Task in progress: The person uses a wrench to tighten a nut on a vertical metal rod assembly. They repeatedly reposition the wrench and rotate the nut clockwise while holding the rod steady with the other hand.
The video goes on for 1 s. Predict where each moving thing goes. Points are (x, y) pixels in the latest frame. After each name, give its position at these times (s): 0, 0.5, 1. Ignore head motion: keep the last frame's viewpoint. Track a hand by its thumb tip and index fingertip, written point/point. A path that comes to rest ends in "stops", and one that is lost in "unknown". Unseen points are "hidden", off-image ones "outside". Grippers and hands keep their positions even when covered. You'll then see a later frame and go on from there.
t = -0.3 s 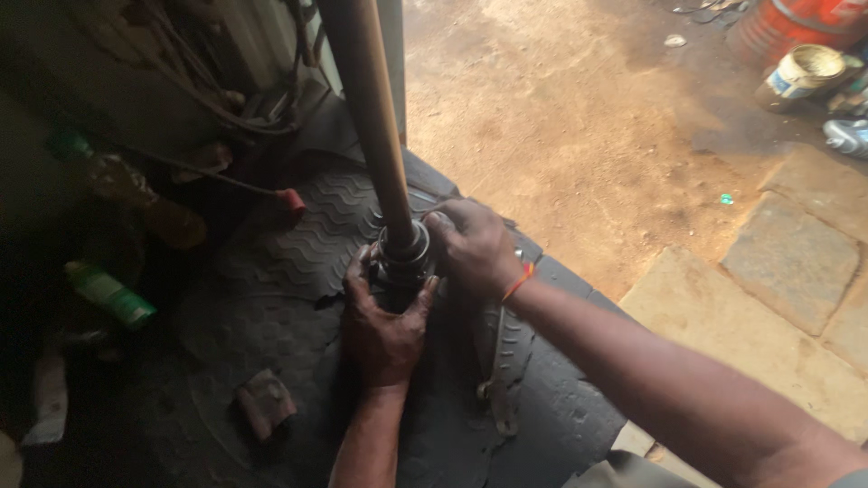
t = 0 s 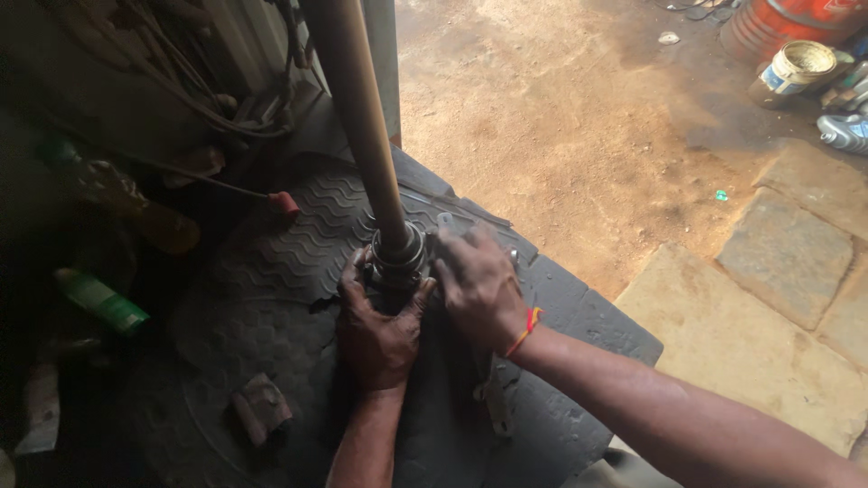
right hand: (443, 259)/(437, 234) (433, 266)/(430, 257) (443, 276)/(429, 265)

